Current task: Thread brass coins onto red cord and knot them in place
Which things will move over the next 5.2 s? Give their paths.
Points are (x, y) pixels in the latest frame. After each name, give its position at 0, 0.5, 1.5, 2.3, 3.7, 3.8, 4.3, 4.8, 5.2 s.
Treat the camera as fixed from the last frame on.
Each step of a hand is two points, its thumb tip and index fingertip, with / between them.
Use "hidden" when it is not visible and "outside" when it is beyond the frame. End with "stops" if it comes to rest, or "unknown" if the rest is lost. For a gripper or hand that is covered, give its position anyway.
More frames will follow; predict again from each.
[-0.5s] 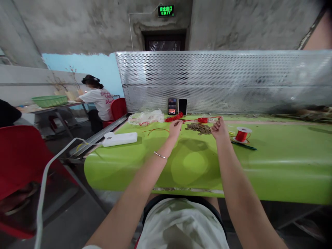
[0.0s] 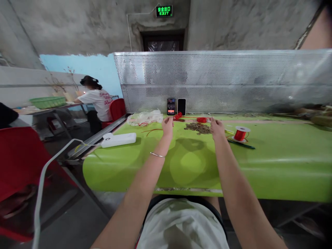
red cord: (179, 120) (176, 120) (180, 120) (171, 134) (160, 133) stops
brass coin: hidden hidden hidden hidden hidden (199, 129) (192, 124) stops
left hand: (172, 118)/(174, 120) (165, 119)/(165, 120) (171, 117)/(170, 120) (174, 118)/(176, 116) (188, 125)/(189, 125) (188, 125)/(189, 126) (188, 124)/(188, 125) (189, 124)/(190, 124) (190, 124)/(191, 124)
right hand: (210, 114)/(210, 122) (201, 118)/(203, 122) (222, 116)/(219, 122) (193, 120)/(193, 123) (198, 134)/(196, 133) (198, 133)/(196, 131) (191, 124)/(191, 123) (192, 123)/(191, 121) (190, 125)/(189, 122)

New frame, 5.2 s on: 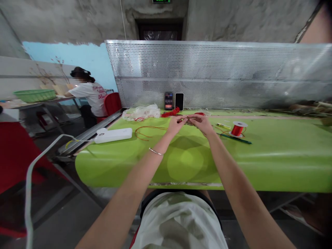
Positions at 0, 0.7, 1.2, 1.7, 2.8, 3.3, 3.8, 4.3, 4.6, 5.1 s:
red cord: (157, 128) (158, 128) (158, 128) (158, 127) (162, 128) (165, 128) (167, 127) stops
brass coin: (188, 119) (187, 120) (186, 120) (186, 122) (183, 120) (182, 119) stops
left hand: (188, 120)/(189, 119) (186, 120)/(187, 122) (186, 121)/(187, 123) (188, 123)/(188, 125) (184, 120)/(184, 120) (182, 118)/(183, 120) stops
right hand: (188, 120)/(187, 117) (187, 121)/(186, 119) (187, 121)/(185, 121) (186, 122)/(187, 124) (197, 114)/(198, 117) (208, 110)/(206, 115) (205, 113)/(206, 114) (202, 115)/(202, 116) (202, 116)/(201, 118) (204, 114)/(203, 119)

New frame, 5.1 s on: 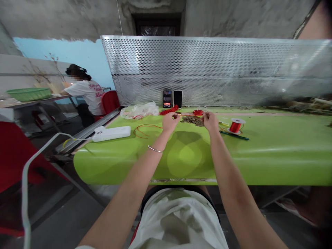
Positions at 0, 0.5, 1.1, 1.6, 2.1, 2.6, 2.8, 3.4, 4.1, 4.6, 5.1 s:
red cord: (167, 124) (169, 123) (168, 123) (170, 123) (171, 122) (174, 119) (173, 119) (175, 119) (176, 121) stops
right hand: (202, 111)/(202, 116) (207, 114)/(204, 117) (204, 115)/(202, 117) (205, 116)/(203, 115) (206, 114)/(205, 114) (211, 114)/(210, 113) (209, 115)/(208, 114) (202, 121)/(200, 121) (198, 125)/(196, 126) (186, 121)/(184, 122) (178, 122)/(177, 121)

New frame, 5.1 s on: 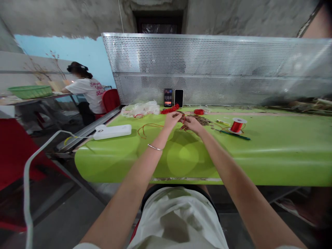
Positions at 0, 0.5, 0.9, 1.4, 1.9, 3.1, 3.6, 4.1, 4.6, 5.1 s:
left hand: (181, 115)/(183, 116) (183, 115)/(184, 116) (182, 115)/(184, 116) (181, 116)/(183, 116) (183, 116)/(184, 117) (182, 118)/(183, 119) (182, 118)/(183, 119) (184, 119)/(185, 120) (185, 122)/(185, 123) (183, 122)/(184, 123)
right hand: (179, 121)/(177, 120) (178, 122)/(178, 120) (182, 117)/(183, 120) (182, 116)/(184, 120) (182, 116)/(184, 120) (182, 118)/(182, 121) (183, 119)/(182, 121) (186, 118)/(183, 125) (183, 122)/(182, 125) (184, 122)/(183, 126)

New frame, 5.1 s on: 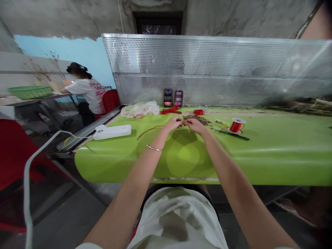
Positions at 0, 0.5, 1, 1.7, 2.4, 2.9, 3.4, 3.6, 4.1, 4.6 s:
left hand: (183, 122)/(183, 123) (182, 122)/(182, 122) (185, 119)/(183, 123) (184, 118)/(183, 115) (184, 118)/(185, 118) (184, 121)/(185, 119) (183, 121)/(182, 118) stops

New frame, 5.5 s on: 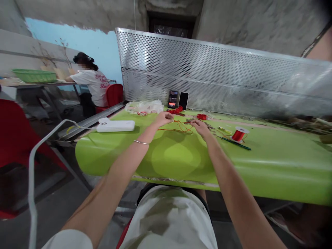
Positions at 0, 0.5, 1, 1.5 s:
left hand: (173, 121)/(174, 119) (170, 118)/(170, 116) (167, 117)/(168, 114) (166, 116)/(167, 114)
right hand: (191, 123)/(189, 125) (196, 118)/(196, 120) (205, 114)/(206, 117) (204, 115)/(207, 119)

